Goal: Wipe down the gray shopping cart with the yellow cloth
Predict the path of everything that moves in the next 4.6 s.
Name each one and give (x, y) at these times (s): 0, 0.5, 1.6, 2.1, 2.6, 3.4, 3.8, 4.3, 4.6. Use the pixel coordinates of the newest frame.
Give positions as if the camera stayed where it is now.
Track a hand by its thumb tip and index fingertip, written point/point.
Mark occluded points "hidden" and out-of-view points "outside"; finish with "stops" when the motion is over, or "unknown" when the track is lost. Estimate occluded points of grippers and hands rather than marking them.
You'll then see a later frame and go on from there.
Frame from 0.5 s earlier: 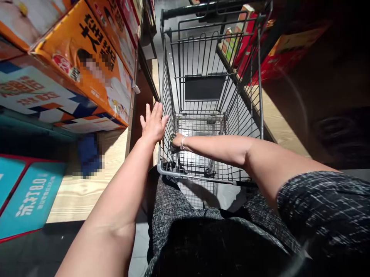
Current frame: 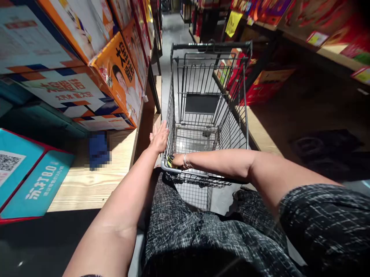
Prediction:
gray wire shopping cart: (202, 123) (219, 127) (252, 138) (251, 125) (244, 112) (245, 125) stops
yellow cloth: (171, 161) (192, 123) (240, 144) (276, 130) (280, 106) (234, 117) (246, 110) (244, 119) (251, 127)
left hand: (168, 128)/(166, 120) (198, 147)/(192, 146) (179, 96)/(190, 82) (195, 106)/(198, 98) (224, 131)/(225, 129) (237, 142)/(207, 119) (211, 133)/(233, 116) (241, 122)/(254, 113) (251, 131)/(245, 128)
right hand: (169, 168)/(168, 161) (185, 126)/(188, 121) (246, 152)/(230, 141) (276, 138)/(270, 132) (275, 110)/(270, 107) (237, 130)/(240, 91) (253, 105)/(255, 78) (225, 151)/(229, 120) (244, 140)/(254, 119)

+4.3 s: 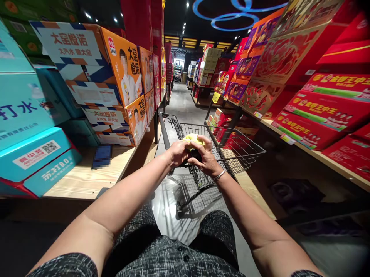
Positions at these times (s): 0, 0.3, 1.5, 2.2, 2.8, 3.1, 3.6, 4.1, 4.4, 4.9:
gray wire shopping cart: (211, 152) (211, 152) (211, 152) (211, 152) (202, 148) (201, 147) (202, 147) (204, 147) (201, 147) (199, 148)
yellow cloth: (195, 144) (195, 147) (173, 152) (166, 149) (180, 146) (188, 154) (204, 151) (201, 150) (192, 149) (222, 155)
left hand: (193, 145)/(200, 142) (194, 147)/(194, 147) (165, 142)/(177, 148) (155, 132)/(163, 145) (173, 140)/(171, 142) (177, 150)/(175, 146) (182, 147)/(172, 147) (181, 143)/(172, 144) (175, 142)/(166, 143) (170, 140)/(161, 142)
right hand: (186, 161)/(188, 144) (193, 154)/(194, 142) (177, 159)/(172, 156) (165, 157)/(159, 155) (181, 154)/(175, 151) (187, 161)/(182, 160) (210, 154)/(204, 150) (207, 154)/(202, 149) (198, 153)/(193, 148) (225, 162)/(221, 154)

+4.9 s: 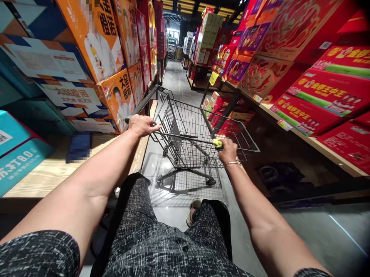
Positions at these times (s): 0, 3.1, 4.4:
gray wire shopping cart: (194, 135) (191, 131) (198, 127)
yellow cloth: (218, 142) (237, 145) (210, 162)
left hand: (161, 126)/(150, 129) (181, 140)/(187, 135) (182, 135)/(188, 132)
right hand: (221, 149)/(216, 141) (237, 150)/(236, 143) (211, 165)/(208, 162)

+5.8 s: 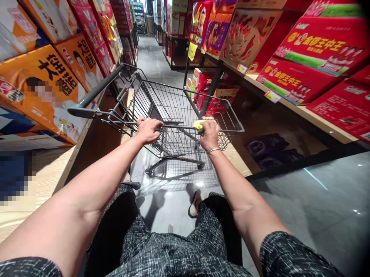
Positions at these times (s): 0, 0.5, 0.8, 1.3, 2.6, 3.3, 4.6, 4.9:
gray wire shopping cart: (175, 121) (174, 117) (175, 116) (181, 120) (187, 128) (184, 125) (175, 128) (163, 128)
yellow cloth: (199, 125) (221, 123) (212, 122) (211, 133) (227, 160) (250, 152) (200, 162) (180, 155)
left hand: (156, 133)/(162, 127) (160, 126)/(165, 120) (160, 130)/(166, 117) (165, 119)/(162, 121) (191, 137)/(193, 136) (192, 140)/(193, 136) (169, 131)/(171, 129) (171, 144)/(175, 141)
right hand: (205, 135)/(200, 125) (224, 126)/(221, 121) (217, 127)/(214, 121) (218, 138)/(214, 132) (229, 170)/(221, 163) (248, 167)/(245, 156) (210, 169)/(202, 161) (188, 160)/(182, 154)

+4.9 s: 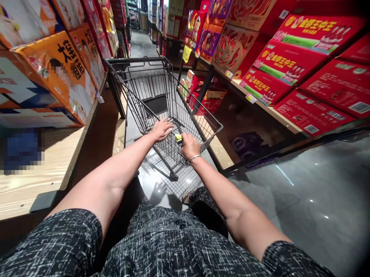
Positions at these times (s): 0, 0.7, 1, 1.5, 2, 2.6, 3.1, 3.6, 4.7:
gray wire shopping cart: (165, 115) (160, 117) (158, 116) (158, 117) (160, 116) (163, 117) (164, 116) (162, 114) (156, 110)
yellow cloth: (179, 138) (208, 133) (189, 142) (203, 129) (175, 163) (189, 153) (190, 158) (204, 131) (176, 137)
left hand: (171, 130)/(174, 128) (172, 134)/(170, 136) (169, 134)/(166, 136) (165, 136)/(162, 137) (165, 136)/(162, 137) (166, 136)/(169, 134) (186, 153)/(181, 154) (187, 153)/(180, 155) (164, 151)/(161, 149)
right hand: (185, 143)/(181, 138) (214, 139)/(206, 134) (196, 150)/(188, 142) (208, 135)/(202, 127) (176, 170)/(168, 171) (189, 158)/(185, 155) (194, 165)/(188, 158) (207, 133)/(203, 130) (178, 143)/(178, 137)

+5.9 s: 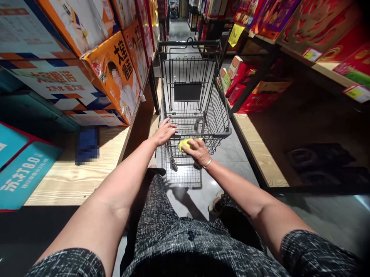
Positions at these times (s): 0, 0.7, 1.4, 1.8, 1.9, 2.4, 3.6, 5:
yellow cloth: (186, 145) (191, 153) (196, 155) (208, 127) (204, 133) (223, 128) (203, 133) hidden
left hand: (174, 129)/(178, 133) (174, 127)/(176, 132) (186, 136)/(186, 132) (182, 144)/(189, 131) (182, 144)/(188, 132) (182, 142)/(188, 134) (175, 126)/(174, 129) (202, 134)/(200, 137)
right hand: (188, 150)/(181, 149) (192, 157)/(186, 156) (198, 159)/(192, 156) (211, 135)/(204, 127) (204, 139)/(196, 131) (229, 134)/(221, 127) (203, 143)/(195, 138) unknown

